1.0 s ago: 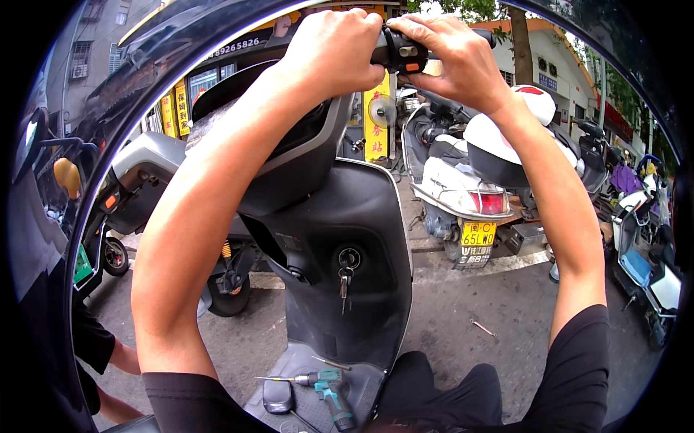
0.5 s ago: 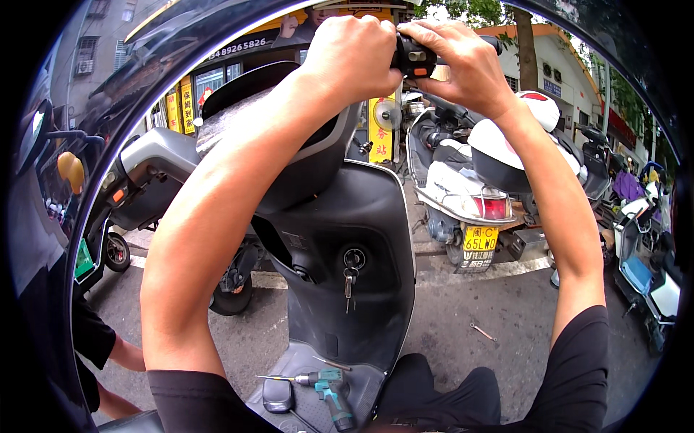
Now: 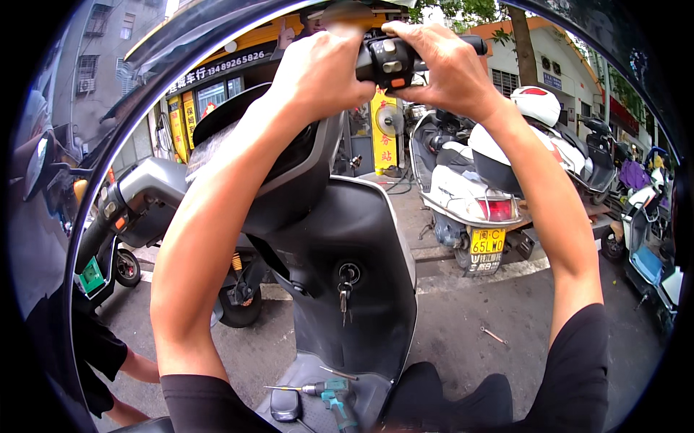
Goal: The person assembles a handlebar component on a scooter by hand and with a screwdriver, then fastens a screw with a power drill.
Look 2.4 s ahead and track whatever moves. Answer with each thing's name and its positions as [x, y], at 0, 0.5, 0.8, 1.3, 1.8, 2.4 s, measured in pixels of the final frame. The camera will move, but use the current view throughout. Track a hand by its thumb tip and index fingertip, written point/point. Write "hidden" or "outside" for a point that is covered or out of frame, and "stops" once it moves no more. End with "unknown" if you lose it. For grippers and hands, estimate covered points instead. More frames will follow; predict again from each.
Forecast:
black handlebar switch housing with orange button: [390, 62] [366, 80] [372, 76] [398, 106] [404, 106] [402, 94]
left hand: [361, 80]/[349, 46] [351, 98]/[351, 52] [349, 105]/[353, 54] [400, 109]/[408, 139] [378, 99]/[399, 120] [392, 71]/[385, 120]
right hand: [398, 80]/[386, 26] [385, 88]/[393, 52] [392, 69]/[389, 49] [405, 97]/[394, 75] [450, 71]/[401, 70] [430, 70]/[393, 78]

